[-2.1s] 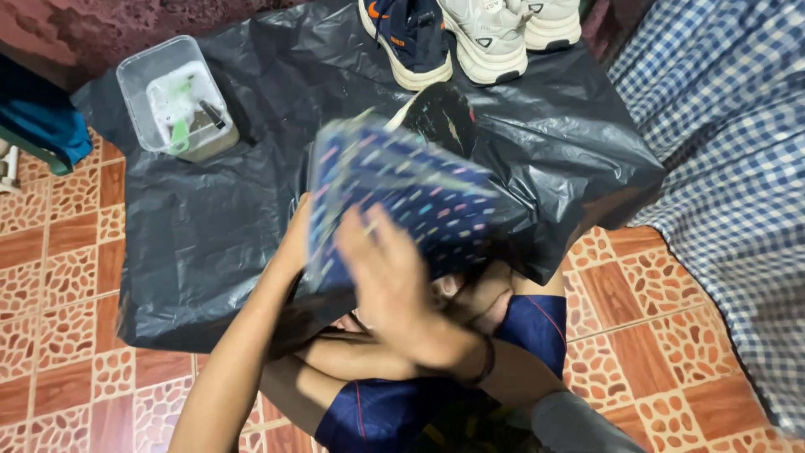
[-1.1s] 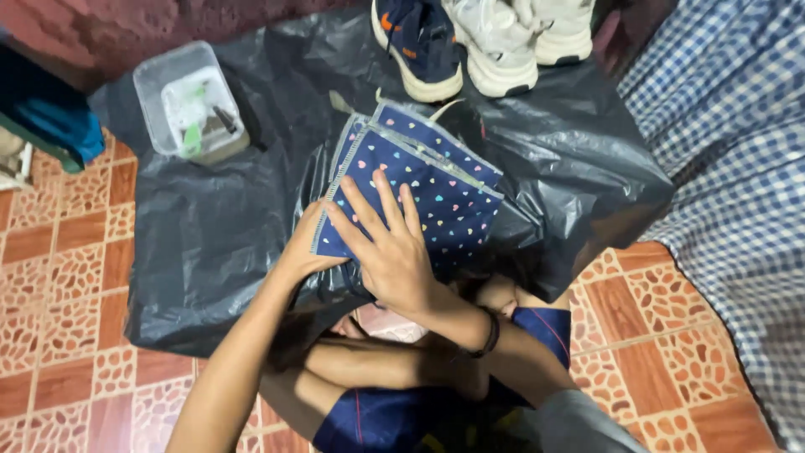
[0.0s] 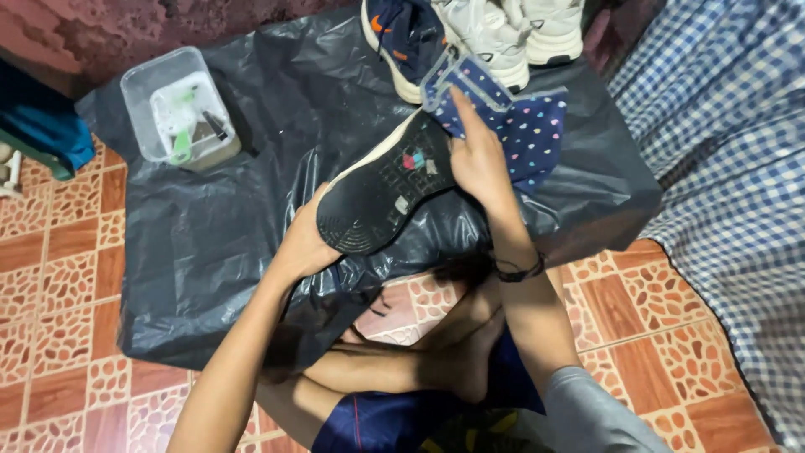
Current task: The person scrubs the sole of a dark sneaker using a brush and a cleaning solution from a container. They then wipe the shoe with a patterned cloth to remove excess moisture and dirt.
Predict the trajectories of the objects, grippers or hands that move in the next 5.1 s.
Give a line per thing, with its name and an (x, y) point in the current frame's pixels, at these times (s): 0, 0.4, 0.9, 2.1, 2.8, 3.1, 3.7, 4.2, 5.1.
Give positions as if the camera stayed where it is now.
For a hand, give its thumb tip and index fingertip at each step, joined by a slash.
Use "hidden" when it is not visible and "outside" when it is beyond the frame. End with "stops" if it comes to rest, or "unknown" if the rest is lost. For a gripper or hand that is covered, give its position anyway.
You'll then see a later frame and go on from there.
navy sneaker with orange swoosh: (390, 180) (375, 190) (409, 159) (326, 211) (399, 165) (397, 174) (367, 189) (378, 179) (389, 175)
blue heart-patterned cloth: (503, 126) (480, 150) (394, 251) (430, 173) (384, 246) (671, 113) (469, 135) (485, 191) (463, 98)
left hand: (360, 237)/(349, 195) (365, 238)/(353, 193) (344, 223)/(342, 183) (358, 240)/(344, 188) (338, 288)/(327, 241) (315, 269)/(303, 225) (321, 277)/(307, 227) (324, 289)/(310, 240) (366, 241)/(326, 162)
right hand: (461, 141)/(452, 89) (436, 187)/(419, 134) (370, 325)/(338, 278) (381, 240)/(358, 189) (454, 318)/(416, 257) (763, 133)/(792, 114) (428, 187)/(413, 135) (530, 193)/(528, 195) (451, 141)/(455, 90)

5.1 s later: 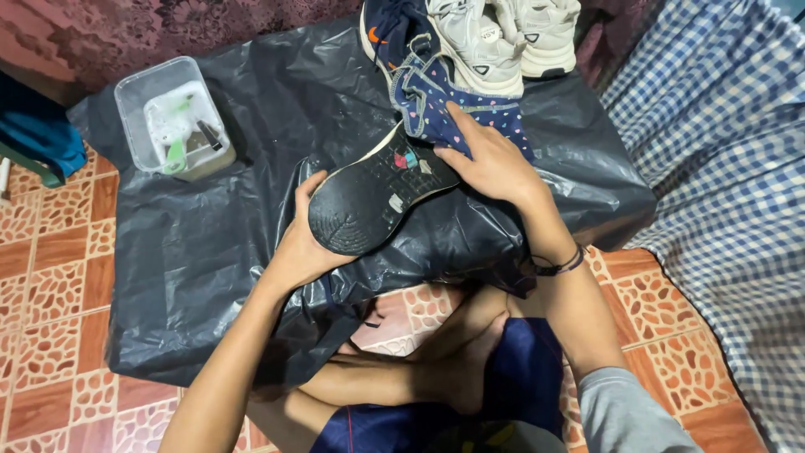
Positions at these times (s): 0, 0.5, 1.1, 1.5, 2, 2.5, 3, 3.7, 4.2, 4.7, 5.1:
navy sneaker with orange swoosh: (384, 186) (372, 172) (310, 191) (447, 144) (449, 142) (347, 190) (320, 187) (332, 172) (365, 178) (369, 178) (352, 185)
blue heart-patterned cloth: (455, 111) (453, 80) (408, 165) (365, 181) (351, 201) (443, 169) (405, 188) (406, 200) (493, 165) (494, 118) (453, 154)
left hand: (361, 252)/(321, 173) (338, 218)/(314, 180) (338, 210)/(290, 174) (332, 204)/(292, 176) (340, 214)/(293, 173) (343, 208)/(297, 175) (341, 206)/(294, 175) (337, 206)/(295, 179) (338, 206)/(296, 180) (333, 215)/(302, 181) (343, 212)/(299, 180)
right hand: (444, 152)/(448, 103) (475, 111)/(470, 121) (360, 199)/(374, 153) (315, 241)/(330, 185) (416, 207)/(417, 217) (399, 196)/(419, 134) (348, 197)/(373, 157) (355, 206)/(348, 169) (529, 132)/(526, 112) (466, 112)/(488, 106) (385, 163)/(392, 123)

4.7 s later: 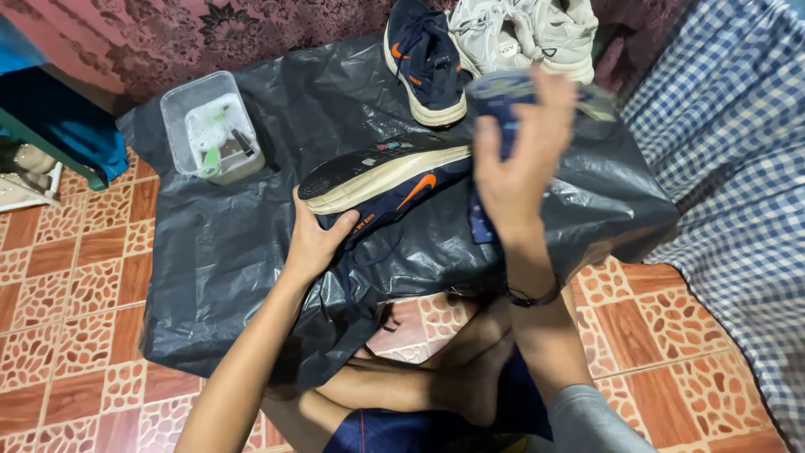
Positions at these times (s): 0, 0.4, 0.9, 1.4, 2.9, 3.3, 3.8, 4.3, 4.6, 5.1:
navy sneaker with orange swoosh: (387, 182) (371, 188) (345, 196) (364, 193) (365, 194) (357, 193) (341, 190) (334, 196) (317, 190) (452, 160)
blue heart-patterned cloth: (509, 126) (469, 161) (449, 165) (457, 158) (465, 170) (455, 169) (437, 166) (428, 174) (406, 175) (382, 192)
right hand: (482, 120)/(504, 115) (403, 168)/(411, 130) (389, 201)/(379, 163) (420, 180)/(406, 149) (414, 199)/(408, 162) (407, 208)/(395, 171) (389, 197)/(379, 161) (377, 220)/(368, 183) (356, 224)/(347, 186) (328, 236)/(311, 208)

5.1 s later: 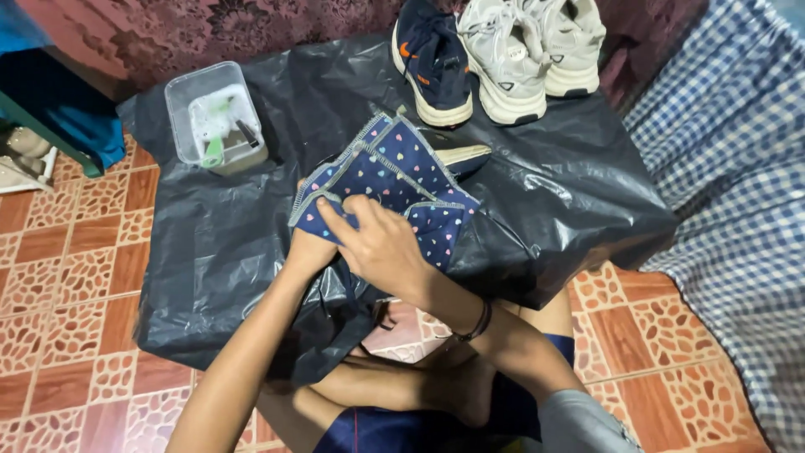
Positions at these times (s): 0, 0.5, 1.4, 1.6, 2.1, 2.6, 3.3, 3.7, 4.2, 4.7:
navy sneaker with orange swoosh: (459, 160) (334, 184) (354, 201) (346, 215) (465, 154) (367, 211) (399, 194) (393, 196) (397, 190) (384, 193)
blue heart-patterned cloth: (390, 189) (424, 181) (435, 183) (423, 188) (403, 201) (423, 208) (493, 180) (479, 193) (484, 190) (485, 161)
left hand: (364, 217)/(328, 183) (365, 210)/(327, 178) (376, 234)/(335, 171) (371, 236)/(339, 176) (373, 238)/(347, 179) (374, 235)/(350, 182) (367, 232)/(348, 182) (367, 234)/(345, 179) (369, 236)/(343, 177) (368, 232)/(343, 173)
right hand: (334, 231)/(318, 203) (386, 216)/(370, 183) (396, 218)/(386, 182) (378, 230)/(370, 191) (352, 246)/(339, 214) (395, 202)/(390, 163) (516, 131)/(515, 125) (441, 178)/(431, 141) (469, 166)/(453, 128) (440, 198)/(417, 164)

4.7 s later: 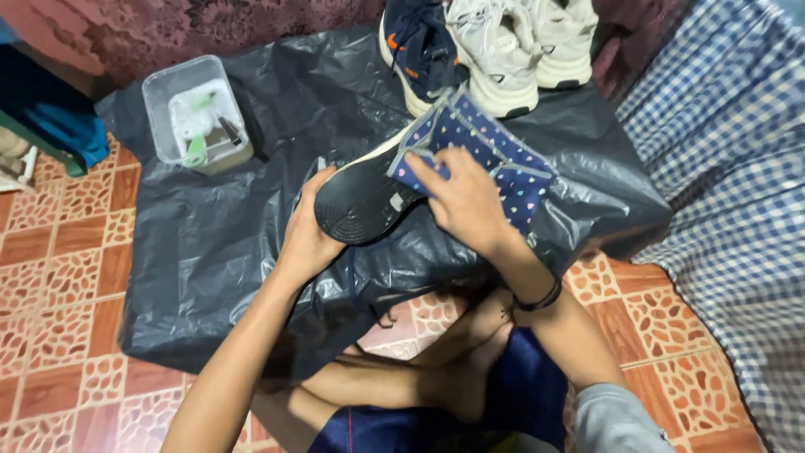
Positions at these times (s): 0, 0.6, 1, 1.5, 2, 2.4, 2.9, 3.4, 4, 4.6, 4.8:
navy sneaker with orange swoosh: (375, 189) (378, 190) (390, 180) (394, 177) (396, 175) (395, 177) (390, 178) (372, 187) (352, 192) (343, 188) (343, 190)
blue heart-patterned cloth: (478, 154) (479, 155) (495, 165) (502, 164) (504, 159) (504, 167) (495, 155) (467, 156) (442, 168) (435, 160) (428, 162)
left hand: (360, 229)/(332, 169) (363, 230)/(333, 172) (364, 230)/(334, 172) (363, 228)/(334, 170) (363, 229)/(332, 170) (366, 225)/(335, 166) (367, 224)/(335, 168) (366, 223)/(331, 167) (363, 223)/(326, 166) (348, 206)/(289, 159) (330, 194)/(299, 167)
right hand: (433, 192)/(408, 158) (437, 183)/(420, 147) (475, 159)/(463, 118) (478, 155)/(473, 114) (496, 138)/(504, 89) (481, 160)/(478, 118) (469, 179)/(467, 124) (431, 201)/(435, 151) (399, 226)/(414, 153) (406, 213)/(397, 161) (406, 198)/(400, 154)

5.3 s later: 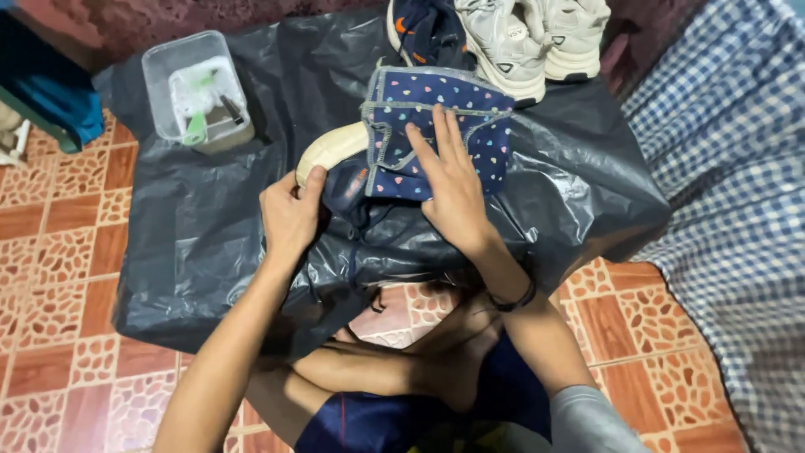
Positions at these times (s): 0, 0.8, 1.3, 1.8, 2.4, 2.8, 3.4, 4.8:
navy sneaker with orange swoosh: (350, 170) (372, 170) (371, 162) (370, 161) (359, 167) (353, 166) (345, 170) (360, 171)
blue heart-patterned cloth: (436, 132) (451, 111) (461, 116) (460, 110) (453, 130) (450, 142) (436, 126) (442, 116)
left hand: (321, 168)/(316, 195) (369, 218)/(318, 145) (294, 168)/(315, 153) (345, 202)/(296, 138) (340, 193)/(289, 145) (339, 193)/(290, 144) (339, 197)/(293, 146) (345, 200)/(290, 152)
right hand: (440, 186)/(409, 124) (439, 153)/(427, 89) (435, 145)/(451, 99) (459, 152)/(447, 108) (453, 184)/(429, 128) (445, 198)/(414, 158) (422, 189)/(397, 125) (458, 151)/(409, 111)

